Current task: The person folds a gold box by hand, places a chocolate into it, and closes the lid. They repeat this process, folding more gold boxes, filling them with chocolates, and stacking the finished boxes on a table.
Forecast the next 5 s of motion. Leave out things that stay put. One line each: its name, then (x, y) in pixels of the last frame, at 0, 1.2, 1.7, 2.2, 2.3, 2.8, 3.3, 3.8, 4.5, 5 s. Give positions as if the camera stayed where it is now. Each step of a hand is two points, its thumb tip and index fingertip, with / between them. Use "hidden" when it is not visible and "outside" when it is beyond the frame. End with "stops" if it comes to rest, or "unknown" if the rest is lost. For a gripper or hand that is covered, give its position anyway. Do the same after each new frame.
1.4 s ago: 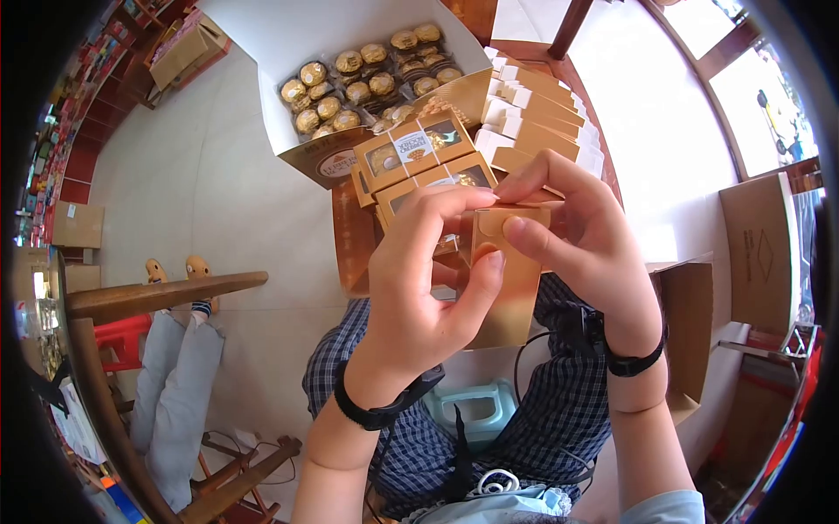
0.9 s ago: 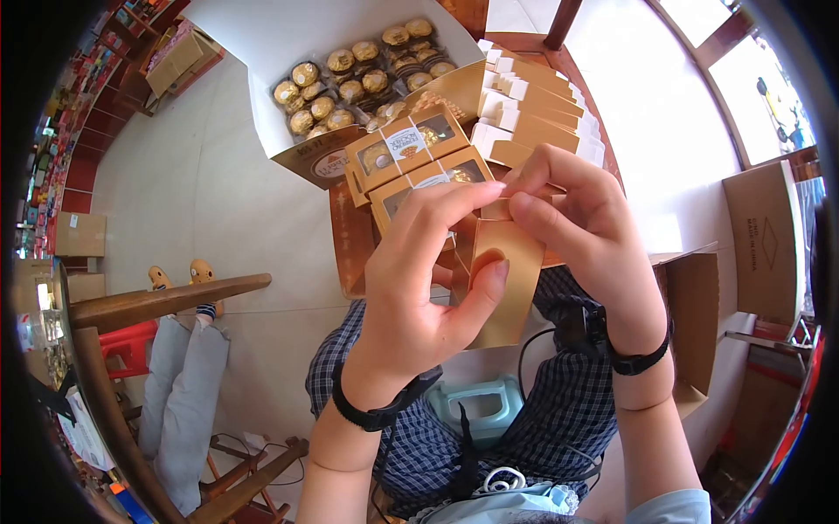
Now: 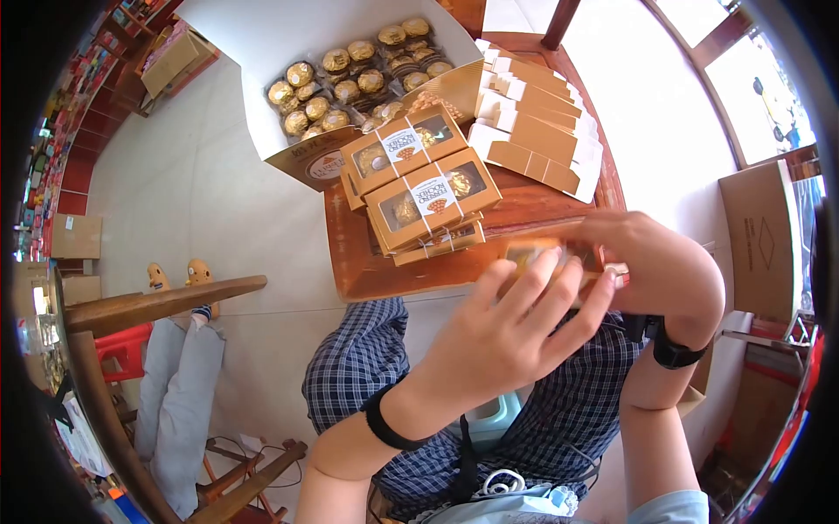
gold window gift box: (557, 266) (508, 202) hidden hidden hidden hidden hidden hidden hidden hidden
gold window gift box: (535, 155) (528, 144) (442, 209) (495, 222) (507, 230) (524, 254) (521, 251) (533, 264) (516, 288) (478, 204)
left hand: (571, 311)/(613, 285) (575, 297)/(596, 277) (517, 266)/(499, 165) (537, 258)/(539, 208) (551, 272)/(549, 223) (575, 319)/(557, 263) (571, 309)/(547, 248) (579, 318)/(551, 260) (505, 325)/(554, 223) (454, 217)/(485, 186)
right hand: (586, 300)/(560, 250) (554, 157)/(572, 120) (518, 231)/(540, 220) (517, 258)/(509, 167) (531, 256)/(524, 160) (549, 258)/(526, 167) (534, 263)/(522, 161) (541, 302)/(510, 163) (552, 315)/(500, 219) (494, 259)/(521, 160)

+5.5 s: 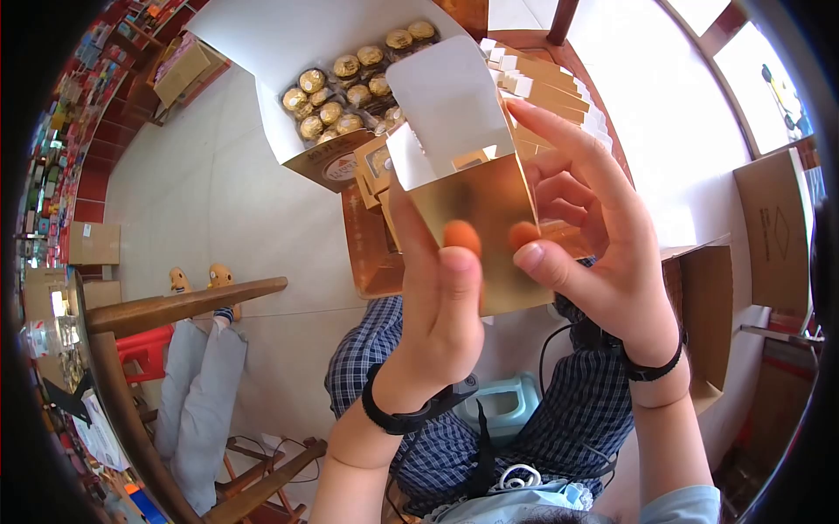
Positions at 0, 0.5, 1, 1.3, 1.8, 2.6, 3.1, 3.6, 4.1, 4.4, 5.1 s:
gold window gift box: (478, 223) (499, 263) (499, 264) (507, 266) (518, 272) (514, 273) (513, 276) (506, 283) (493, 301) (491, 307) (477, 287)
left hand: (450, 238)/(446, 145) (484, 244)/(474, 175) (476, 240)/(457, 176) (490, 240)/(481, 188) (508, 254)/(492, 179) (510, 255)/(473, 177) (507, 258)/(488, 184) (498, 260)/(495, 192) (482, 265)/(478, 213) (479, 263)/(480, 219) (463, 246)/(448, 180)
right hand: (510, 264)/(519, 119) (524, 230)/(509, 166) (520, 233)/(518, 174) (536, 217)/(533, 190) (519, 219)/(514, 183) (520, 196)/(505, 176) (527, 201)/(500, 181) (540, 221)/(510, 194) (555, 280)/(501, 204) (544, 305)/(500, 217) (525, 245)/(477, 184)

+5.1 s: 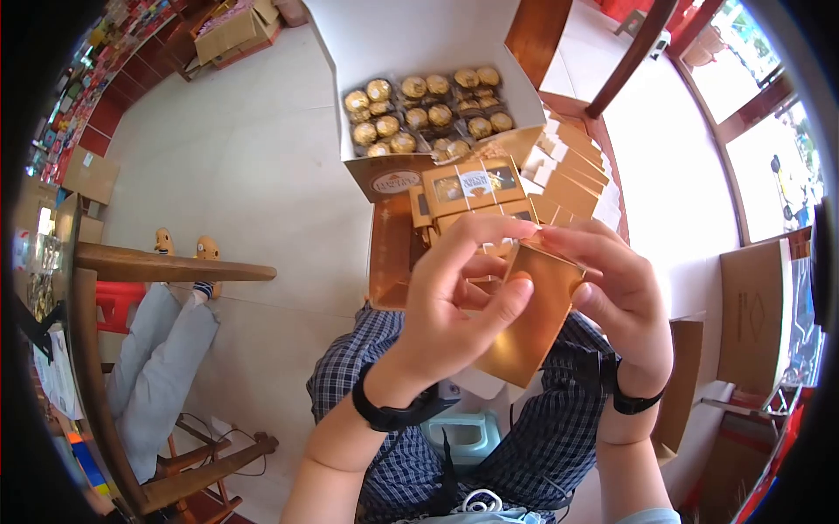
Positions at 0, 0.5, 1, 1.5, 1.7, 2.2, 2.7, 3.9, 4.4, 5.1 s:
gold window gift box: (531, 314) (386, 286) (287, 226) (317, 189) (367, 190) (459, 211) (558, 241) (531, 249) (537, 243) (530, 243)
wrapped pack of gold chocolates: (477, 77) (477, 77) (472, 86) (480, 84) (574, 175) (585, 223) hidden (510, 263) (535, 258) (532, 250)
left hand: (529, 282)/(528, 228) (333, 229)/(425, 172) (226, 200)/(253, 160) (225, 212)/(289, 164) (254, 201)/(323, 160) (350, 195)/(406, 167) (468, 221)/(497, 193) (499, 227)/(495, 212) (516, 244)/(495, 220) (512, 223)/(502, 211)
right hand: (570, 289)/(547, 238) (491, 142)/(480, 82) (477, 80)/(467, 74) (475, 97)/(482, 44) (581, 180)/(587, 148) (595, 249)/(595, 182) (613, 250)/(619, 219) (556, 257)/(565, 224) (568, 248)/(569, 217) (586, 226)/(584, 193)

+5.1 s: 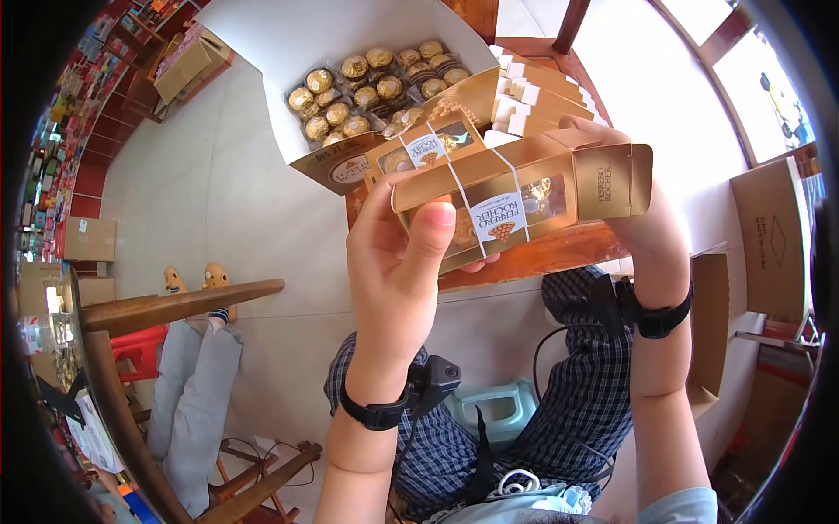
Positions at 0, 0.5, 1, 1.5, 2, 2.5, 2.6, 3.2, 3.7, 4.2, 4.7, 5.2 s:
gold window gift box: (492, 203) (485, 206) (549, 246) (543, 233) (524, 255) (528, 254) (528, 255) (537, 273) (534, 273) (561, 298) (583, 289) (508, 188)
wrapped pack of gold chocolates: (505, 210) (502, 211) (572, 245) hidden hidden hidden hidden hidden hidden hidden hidden hidden
left hand: (435, 187)/(449, 173) (384, 220)/(424, 178) (477, 249)/(597, 282) (575, 308)/(400, 113) (499, 217)/(497, 171) (491, 208)/(480, 174) (494, 212)/(487, 179) (536, 243)/(524, 196) (544, 241)/(539, 192) (589, 323)/(635, 302) (604, 344)/(656, 357) (623, 342)/(665, 369)
right hand: (563, 168)/(554, 129) (555, 181)/(555, 129) (664, 336)/(545, 122) (583, 240)/(579, 80) (542, 203)/(527, 148) (541, 208)/(541, 163) (540, 209)/(541, 168) (554, 227)/(547, 202) (562, 206)/(549, 193) (623, 322)/(578, 244) (635, 297)/(555, 257) (528, 194)/(523, 163)

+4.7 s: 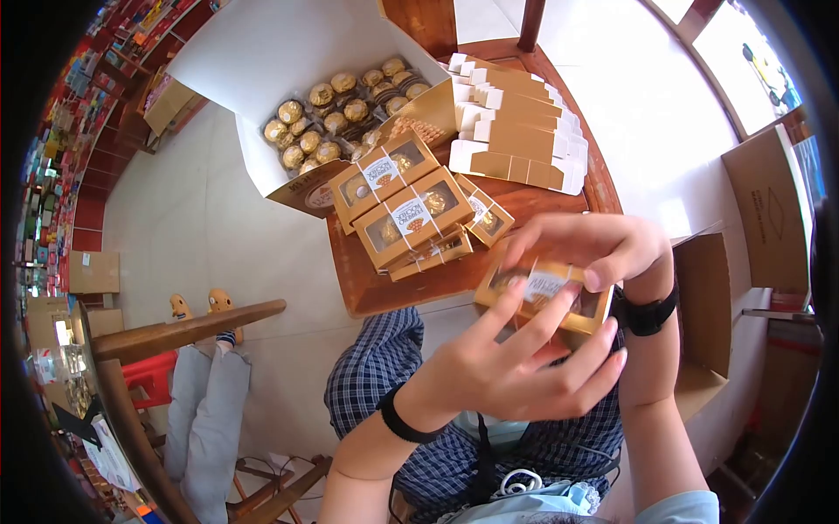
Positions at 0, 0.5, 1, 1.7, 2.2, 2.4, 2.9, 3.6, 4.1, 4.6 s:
gold window gift box: (545, 291) (478, 192) (470, 195) stops
gold window gift box: (518, 153) (518, 153) (509, 153) (509, 151) (524, 127) (470, 164) (331, 266) (442, 297) (397, 359) (455, 262)
left hand: (570, 345)/(620, 357) (586, 343)/(631, 369) (559, 342)/(605, 361) (545, 329)/(602, 350) (522, 322)/(553, 333) (428, 309)/(332, 194) (403, 295)/(455, 219) (494, 340)/(527, 261) (371, 382)/(520, 342) (476, 278)/(484, 280)
right hand: (589, 297)/(507, 263) (491, 201)/(487, 169) (538, 171)/(538, 122) (528, 181)/(548, 122) (567, 122)/(566, 120) (545, 171)/(527, 176) (433, 295)/(398, 199) (502, 303)/(467, 199) (497, 368)/(438, 283) (474, 248)/(478, 182)

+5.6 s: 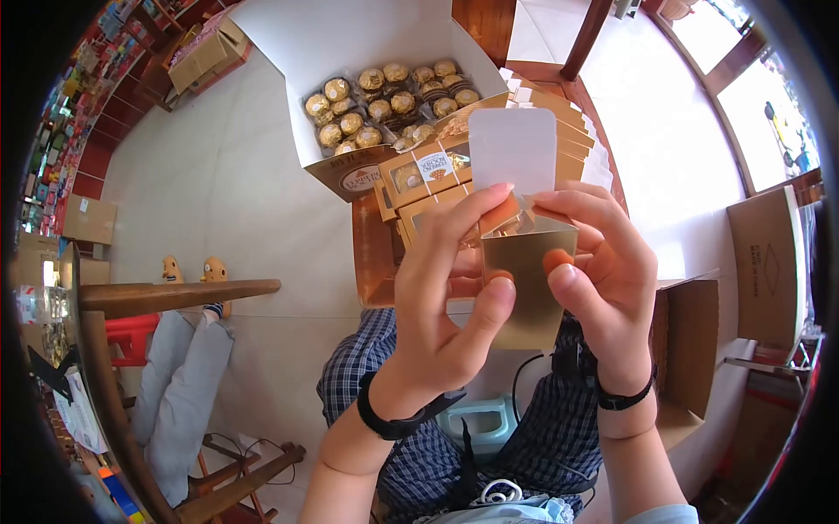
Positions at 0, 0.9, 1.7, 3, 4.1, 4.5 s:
gold window gift box: (527, 282) (520, 289) (537, 305) (517, 309) (213, 191) (220, 196)
left hand: (511, 280)/(492, 184) (500, 251)/(481, 201) (534, 285)/(520, 235) (517, 278)/(503, 235) (178, 250)/(215, 215) (171, 240)/(217, 193)
right hand: (545, 275)/(543, 191) (541, 257)/(547, 198) (542, 255)/(545, 227) (558, 287)/(532, 229) (399, 88)/(380, 66) (391, 40)/(367, 18)

